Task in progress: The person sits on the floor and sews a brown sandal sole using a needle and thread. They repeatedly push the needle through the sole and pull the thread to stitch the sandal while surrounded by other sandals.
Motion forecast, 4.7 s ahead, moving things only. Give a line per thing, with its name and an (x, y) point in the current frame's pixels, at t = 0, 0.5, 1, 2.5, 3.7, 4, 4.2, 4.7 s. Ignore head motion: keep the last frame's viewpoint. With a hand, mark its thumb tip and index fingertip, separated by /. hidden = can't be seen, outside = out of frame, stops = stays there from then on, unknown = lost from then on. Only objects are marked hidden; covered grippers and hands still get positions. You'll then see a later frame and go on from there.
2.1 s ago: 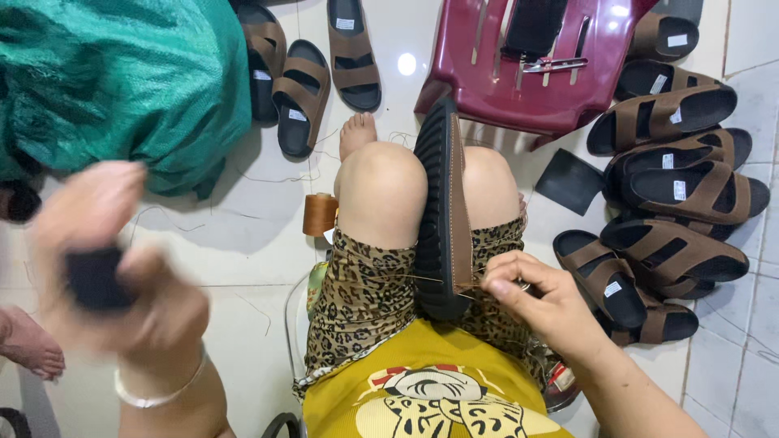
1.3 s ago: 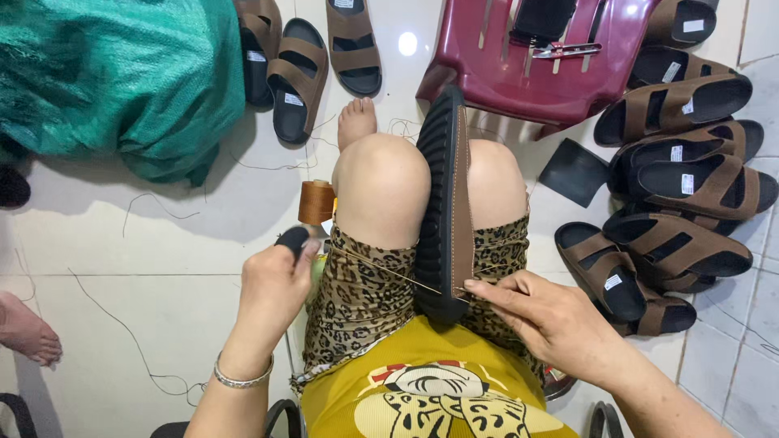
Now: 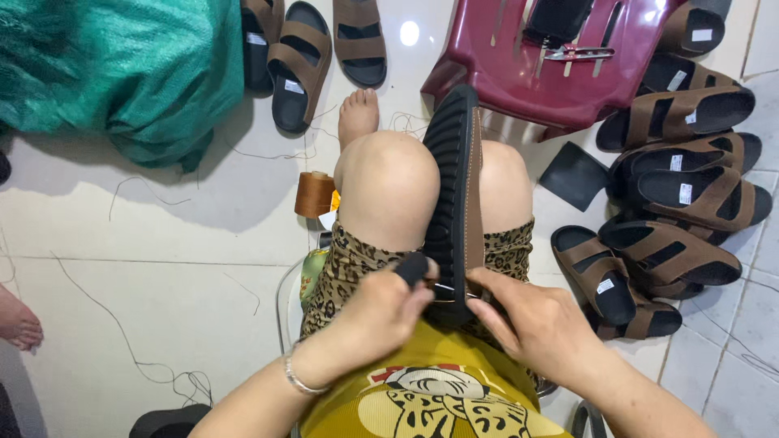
stitching awl needle: (469, 294) (528, 317) (547, 316) (510, 324) (540, 283) (480, 293) (480, 295) (460, 279)
brown sewing thread: (441, 297) (413, 285) (480, 312) (439, 299) (431, 278) (442, 292) (442, 292) (454, 290)
left hand: (430, 296)/(438, 279) (462, 327)/(453, 346) (480, 409)/(447, 398) (417, 315)/(414, 279) (365, 241)/(342, 218) (447, 325)/(440, 241) (451, 324)/(442, 243) (459, 306)/(438, 236)
right hand: (473, 307)/(471, 277) (505, 323)/(506, 330) (517, 323)/(513, 324) (488, 330)/(484, 303) (533, 295)/(520, 248) (504, 312)/(475, 285) (508, 316)/(473, 285) (460, 290)/(471, 280)

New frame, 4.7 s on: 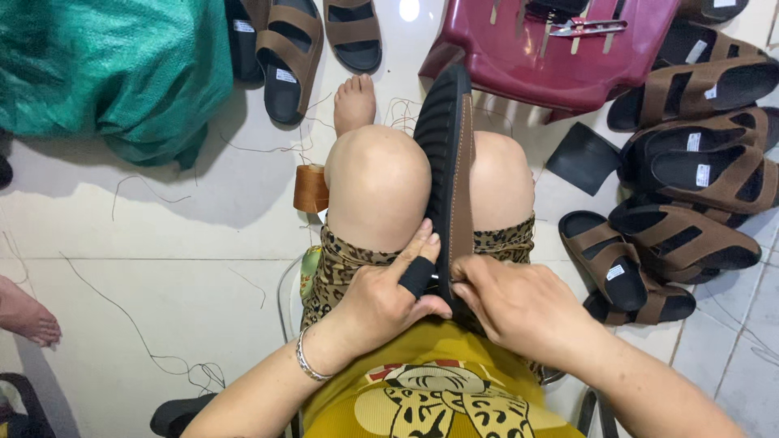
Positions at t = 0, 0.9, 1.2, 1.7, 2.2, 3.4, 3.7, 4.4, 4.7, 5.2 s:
brown sandal with black sole: (447, 189) (448, 211) (448, 211) (448, 211) (448, 211) (451, 205) (449, 201) (453, 201) (449, 204) (444, 206)
stitching awl needle: (456, 280) (530, 288) (558, 377) (519, 342) outside (478, 288) (474, 284) (473, 276) (486, 284) (508, 326)
brown sewing thread: (449, 294) (472, 290) (476, 312) (435, 287) (508, 279) (434, 285) (434, 285) (437, 296) (438, 288) (439, 277)
left hand: (455, 310)/(432, 237) (399, 274)/(393, 238) (409, 294)/(415, 266) (419, 308)/(419, 276) (301, 244)/(310, 271) (444, 313)/(436, 237) (445, 317)/(436, 234) (414, 339)/(435, 318) (443, 294)/(452, 267) (424, 289)/(423, 270)
right hand: (457, 292)/(468, 280) (547, 307)/(520, 281) (527, 387)/(527, 393) (517, 347)/(495, 343) (765, 209)/(767, 195) (503, 312)/(471, 279) (507, 309)/(468, 276) (480, 287)/(474, 249) (511, 306)/(480, 266) (496, 337)/(488, 330)

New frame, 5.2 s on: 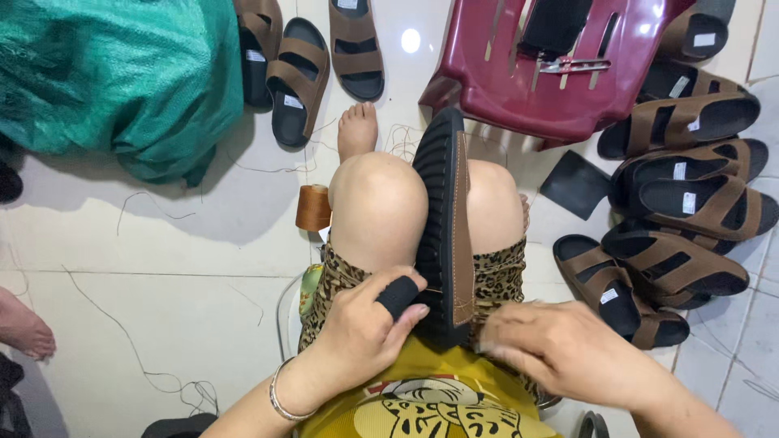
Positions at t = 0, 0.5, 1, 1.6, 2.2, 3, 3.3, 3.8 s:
stitching awl needle: (502, 341) (528, 309) (502, 297) (528, 276) (468, 291) (455, 284) (458, 285) (520, 300)
brown sewing thread: (436, 292) (459, 294) (420, 279) (410, 276) (422, 291) (423, 290) (424, 289) (470, 304)
left hand: (421, 304)/(421, 285) (410, 313)/(400, 302) (403, 268)/(440, 248) (260, 155)/(276, 178) (430, 318)/(427, 241) (432, 308)/(416, 260) (405, 282)/(415, 270) (456, 337)/(425, 245)
right hand: (490, 351)/(483, 345) (546, 286)/(527, 278) (485, 320)/(487, 257) (519, 238)/(504, 267) (497, 310)/(461, 280) (459, 294)/(450, 259) (460, 296)/(460, 258) (500, 314)/(492, 323)

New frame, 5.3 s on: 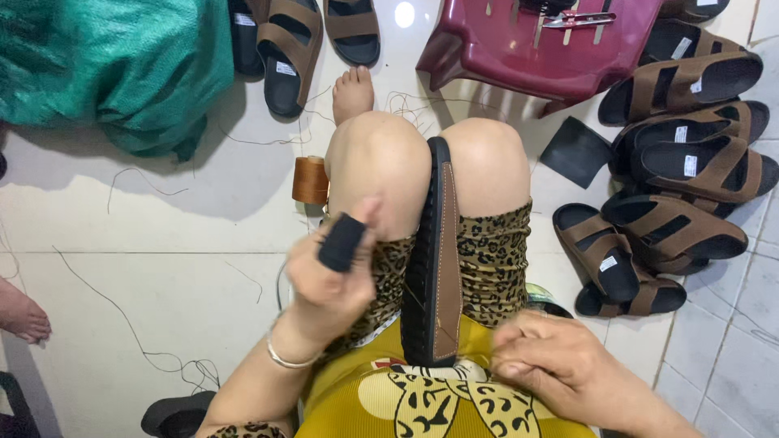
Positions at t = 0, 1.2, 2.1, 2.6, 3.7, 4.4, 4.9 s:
stitching awl needle: (511, 354) (462, 313) (454, 308) (520, 345) (702, 240) (510, 296) (476, 305)
brown sewing thread: (444, 326) (423, 310) (424, 304) (451, 314) (507, 287) (377, 271) (419, 294)
left hand: (374, 229)/(364, 201) (431, 345)/(428, 248) (424, 320)/(433, 309) (394, 296)/(396, 261) (362, 297)/(354, 265) (284, 181)/(308, 217) (396, 289)/(381, 251)
right hand: (501, 367)/(496, 372) (488, 335)/(455, 304) (456, 322)/(452, 285) (490, 365)/(499, 376) (676, 207)/(681, 214) (518, 276)/(507, 323) (496, 330)/(468, 289)

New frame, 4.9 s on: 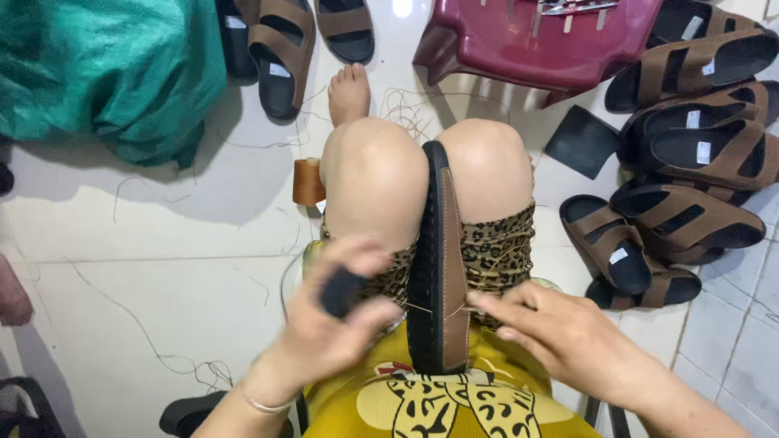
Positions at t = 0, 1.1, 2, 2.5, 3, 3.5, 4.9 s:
stitching awl needle: (482, 311) (461, 307) (484, 320) (625, 253) (627, 243) (520, 328) (447, 290)
brown sewing thread: (420, 308) (426, 320) (434, 302) (480, 290) (477, 294) (436, 296) (420, 296)
left hand: (396, 303)/(379, 263) (392, 336)/(405, 336) (404, 307)/(406, 280) (383, 321)/(383, 319) (393, 321)/(348, 343) (385, 198)/(386, 163) (444, 330)/(424, 245)
right hand: (503, 337)/(473, 297) (466, 321)/(464, 286) (505, 315)/(480, 286) (584, 242)/(587, 235) (632, 218)/(633, 217) (497, 339)/(497, 342) (454, 303)/(458, 287)

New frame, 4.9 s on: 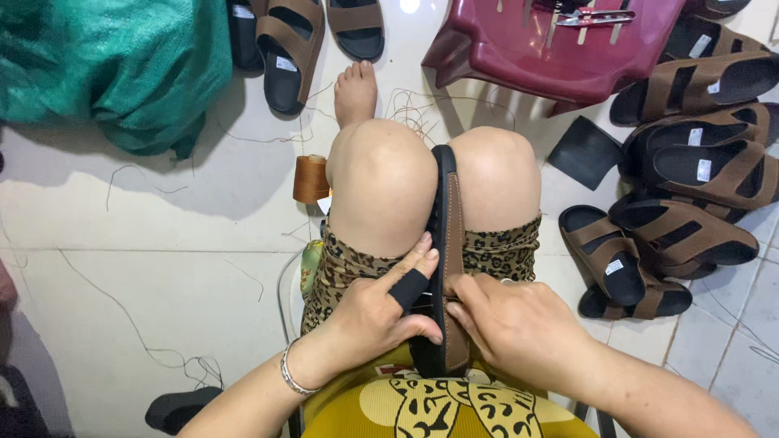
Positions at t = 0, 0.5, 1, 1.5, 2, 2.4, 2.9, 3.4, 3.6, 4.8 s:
stitching awl needle: (449, 298) (477, 304) (520, 307) (542, 296) (745, 202) (515, 332) (603, 226) (477, 302) (473, 298) (447, 290)
brown sewing thread: (424, 304) (444, 309) (483, 309) (481, 326) (459, 304) (461, 318) (416, 293) (432, 296) stops
left hand: (445, 338)/(429, 253) (440, 322)/(450, 307) (452, 321)/(436, 342) (470, 370)/(456, 381) (411, 316)/(398, 296) (366, 228)/(360, 232) (262, 173)/(265, 189) (440, 347)/(435, 244) (442, 344)/(436, 247) (447, 339)/(429, 246)
right hand: (456, 311)/(460, 295) (486, 320)/(467, 280) (506, 314)/(505, 325) (522, 305)/(499, 311) (698, 189)/(685, 187) (498, 348)/(492, 347) (567, 230)/(571, 193) (495, 320)/(466, 289) (503, 322)/(467, 290) (453, 303)/(451, 277)

